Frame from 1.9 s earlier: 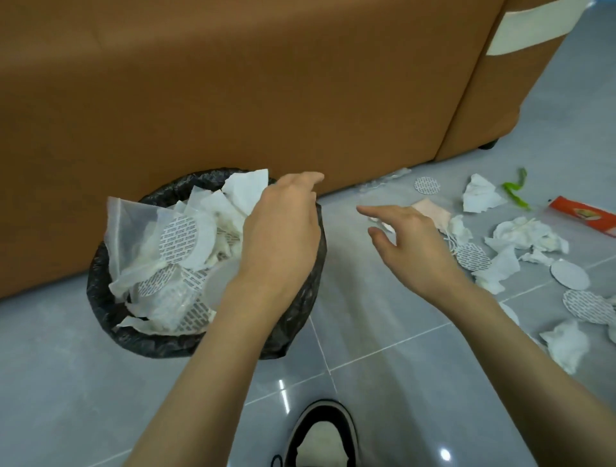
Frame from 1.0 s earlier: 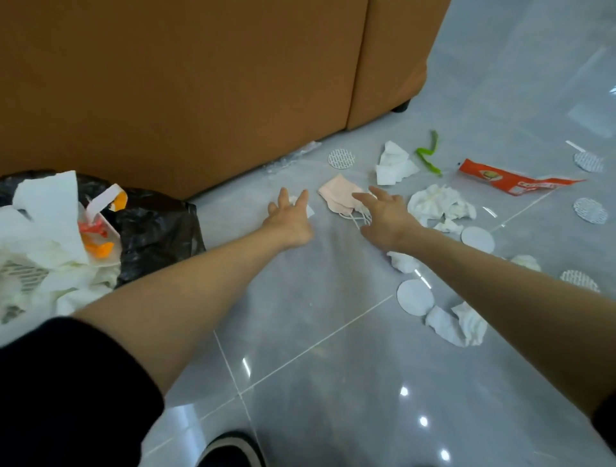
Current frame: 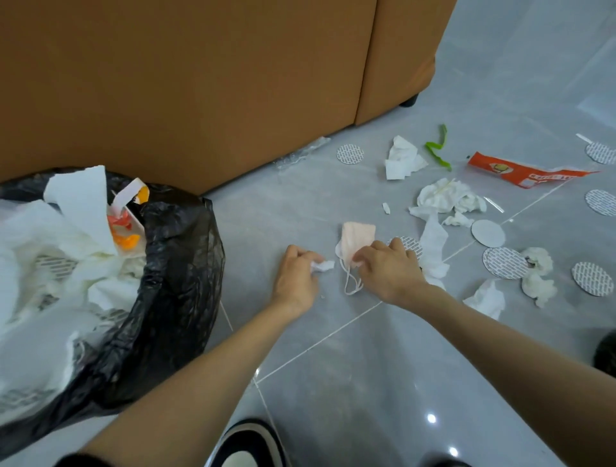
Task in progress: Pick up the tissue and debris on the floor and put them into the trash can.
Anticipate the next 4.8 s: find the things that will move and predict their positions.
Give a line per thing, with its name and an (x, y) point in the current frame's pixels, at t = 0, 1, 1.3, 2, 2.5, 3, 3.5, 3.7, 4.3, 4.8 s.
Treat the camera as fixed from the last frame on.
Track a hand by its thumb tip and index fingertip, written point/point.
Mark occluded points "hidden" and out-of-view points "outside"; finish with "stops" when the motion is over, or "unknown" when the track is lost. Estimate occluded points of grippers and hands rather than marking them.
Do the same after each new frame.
small twisted white tissue: (322, 266) (330, 289) (319, 236) (16, 237) hidden hidden hidden hidden hidden hidden
pink face mask: (356, 242) (357, 264) (339, 227) (21, 193) (33, 221) stops
left hand: (307, 273)/(321, 257) (316, 289)/(327, 285) (304, 239)/(320, 227) outside outside (79, 252)/(85, 214) (103, 184)/(91, 126) (216, 171)/(213, 115) (315, 196)/(313, 171) (321, 170)/(322, 146)
right hand: (360, 260)/(354, 254) (359, 277)/(353, 273) (343, 240)/(335, 232) (14, 237)/outside (50, 249)/outside (133, 215)/(96, 189) (243, 205)/(231, 180) (284, 213)/(279, 189) (348, 197)/(344, 174) (347, 174)/(342, 146)

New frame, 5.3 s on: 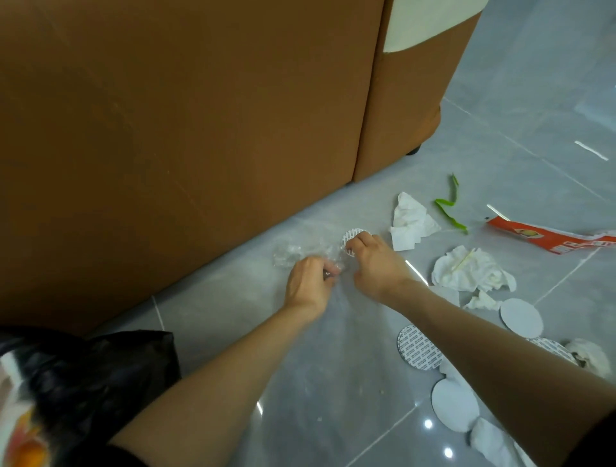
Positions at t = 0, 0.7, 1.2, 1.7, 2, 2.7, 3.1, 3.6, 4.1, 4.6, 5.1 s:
clear plastic wrapper: (306, 252) (323, 355) (278, 352) outside outside hidden hidden hidden hidden hidden hidden
round printed seal: (354, 241) (377, 396) (367, 390) outside outside outside stops
round printed seal: (420, 347) (420, 347) (420, 347) (420, 347) (420, 347) (420, 347) (420, 347) (420, 347) (420, 347) (420, 347) (408, 355)
bunch of white tissue strips: (458, 351) (458, 351) (458, 351) (458, 351) (458, 351) (458, 351) (458, 351) (458, 351) (458, 351) (458, 351) (464, 392)
left hand: (331, 275)/(336, 270) (315, 380)/(315, 374) (268, 391)/(260, 368) outside outside outside outside outside (322, 333)/(342, 284) (416, 393)/(434, 337) (415, 407)/(442, 380)
right hand: (363, 265)/(348, 246) (366, 400)/(380, 358) (366, 371)/(358, 362) outside outside outside outside outside (462, 412)/(442, 353) (457, 444)/(459, 387) (490, 465)/(470, 447)

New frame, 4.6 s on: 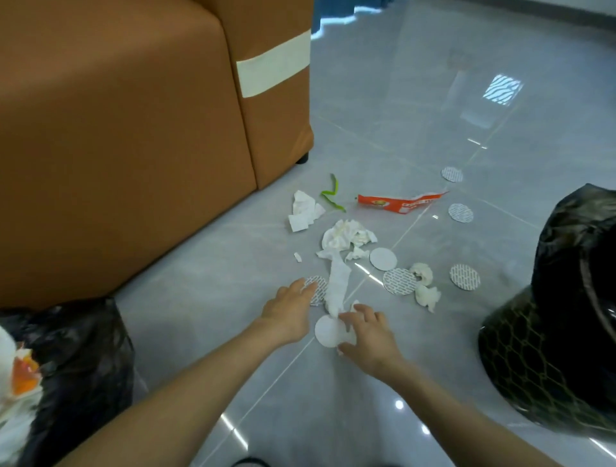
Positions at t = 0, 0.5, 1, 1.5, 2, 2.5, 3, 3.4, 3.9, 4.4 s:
round printed seal: (317, 290) (309, 300) (304, 323) (311, 365) (309, 377) (315, 382) (313, 387) (311, 388) (249, 318) outside
plain white round seal: (330, 330) (330, 330) (330, 330) (311, 399) (315, 400) (317, 406) (317, 408) (317, 404) (262, 313) (159, 358)
bunch of white tissue strips: (337, 284) (338, 307) (332, 312) (342, 328) (359, 360) (355, 367) (338, 379) (341, 380) (301, 317) (90, 297)
left hand: (304, 313)/(315, 277) (311, 327)/(330, 308) (324, 381)/(313, 311) (316, 384)/(315, 342) (321, 422)/(317, 343) (310, 406)/(321, 351) (310, 401)/(316, 353) (308, 401)/(303, 365) (242, 319)/(239, 314) outside
right hand: (338, 341)/(339, 308) (355, 345)/(345, 340) (340, 351)/(324, 300) (340, 318)/(338, 310) (353, 365)/(350, 331) (356, 379)/(349, 359) (336, 396)/(329, 375) (336, 388)/(334, 374) (275, 327)/(282, 317) outside

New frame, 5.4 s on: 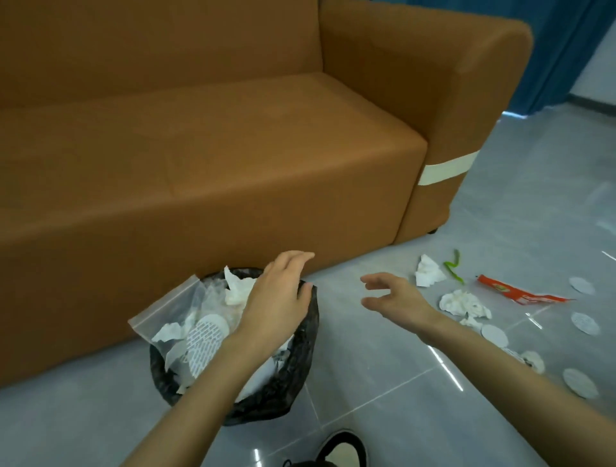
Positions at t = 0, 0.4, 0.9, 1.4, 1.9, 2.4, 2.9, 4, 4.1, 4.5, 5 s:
folded white tissue: (428, 272) (428, 272) (428, 272) (428, 272) (439, 270) (435, 276) (427, 310) (382, 264) (359, 253) (250, 254) (194, 324)
large crumpled white tissue: (463, 303) (463, 303) (463, 303) (471, 305) (456, 332) (451, 342) (511, 348) (439, 279) (416, 259) (297, 258) (249, 307)
round printed seal: (520, 365) (520, 365) (520, 365) (520, 365) (520, 365) (520, 365) hidden (425, 274) (403, 253) (285, 250) hidden
left hand: (311, 274)/(314, 243) (416, 272)/(425, 253) (433, 302)/(438, 289) (427, 300)/(434, 282) (426, 288)/(438, 270) (427, 300)/(437, 281) (429, 321)/(431, 306) (395, 270)/(387, 270) (372, 260)/(362, 260) (255, 265)/(247, 264) (220, 347)/(213, 343)
right hand: (361, 298)/(359, 277) (450, 311)/(451, 295) (478, 322)/(478, 301) (462, 327)/(458, 306) (463, 331)/(461, 321) (456, 344)/(451, 333) (510, 353)/(519, 339) (433, 277)/(441, 275) (412, 258)/(415, 256) (292, 255)/(297, 247) (257, 296)/(248, 274)

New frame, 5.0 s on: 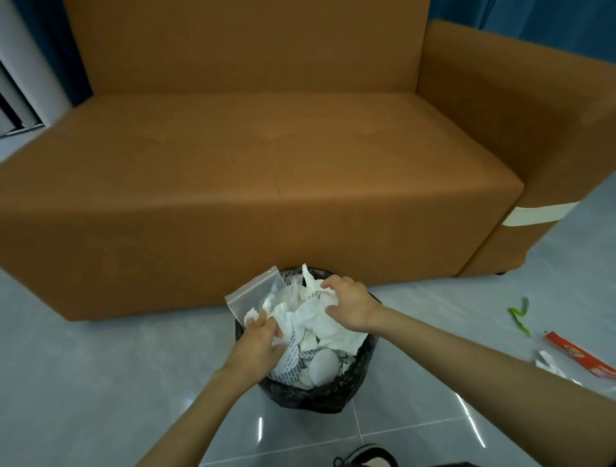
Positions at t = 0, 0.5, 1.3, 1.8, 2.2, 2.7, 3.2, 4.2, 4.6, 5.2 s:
folded white tissue: (262, 313) (275, 316) hidden hidden hidden hidden hidden hidden hidden hidden
large crumpled white tissue: (320, 310) (321, 323) (337, 325) hidden hidden hidden hidden hidden hidden hidden
small crumpled white tissue: (550, 364) (550, 364) (550, 364) (550, 364) (550, 364) (550, 364) (526, 374) (518, 375) (523, 374) (503, 365)
plain white round seal: (560, 400) (560, 400) (560, 400) (560, 400) (560, 400) (560, 400) (560, 400) (572, 410) (574, 465) (577, 462)
left hand: (286, 340)/(280, 335) (295, 352)/(288, 336) (276, 325)/(281, 297) (421, 279)/(429, 261) (515, 288)/(524, 277) (516, 341)/(521, 331) (505, 346)/(516, 330) (516, 376)/(519, 374) (523, 375)/(529, 373) (504, 367)/(510, 366)
right hand: (329, 302)/(321, 280) (336, 344)/(320, 320) (355, 314)/(344, 307) (484, 310)/(466, 297) (596, 347)/(577, 330) (560, 370)/(561, 350) (542, 389)/(528, 362) (586, 410)/(585, 400) (586, 459)/(583, 450) (581, 457)/(580, 446)

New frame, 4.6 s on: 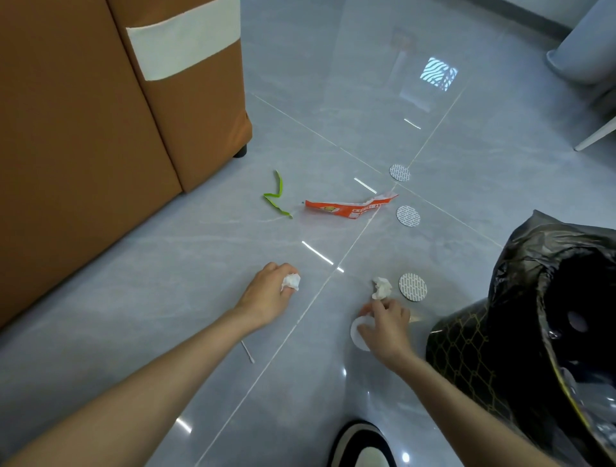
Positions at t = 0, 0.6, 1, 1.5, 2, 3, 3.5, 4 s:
small crumpled white tissue: (291, 282) (268, 287) (248, 292) (231, 329) (238, 331) (227, 301) (159, 268) outside
plain white round seal: (362, 332) (362, 332) (376, 300) (382, 307) (378, 311) (307, 315) (240, 274) outside
round printed seal: (413, 287) (413, 287) (413, 287) (413, 287) (397, 285) (300, 316) (222, 286) outside
cotton swab: (247, 351) (247, 351) (247, 351) (247, 351) (248, 349) (243, 288) (166, 243) hidden
left hand: (290, 284)/(296, 275) (269, 291)/(276, 282) (232, 294)/(263, 289) (234, 346)/(246, 325) (237, 332)/(238, 333) (229, 299)/(235, 291) (146, 268)/(160, 256) unknown
right hand: (366, 322)/(363, 311) (362, 328)/(359, 315) (373, 297)/(380, 275) (376, 310)/(388, 290) (364, 319)/(381, 300) (299, 330)/(311, 299) (213, 291)/(228, 273) unknown

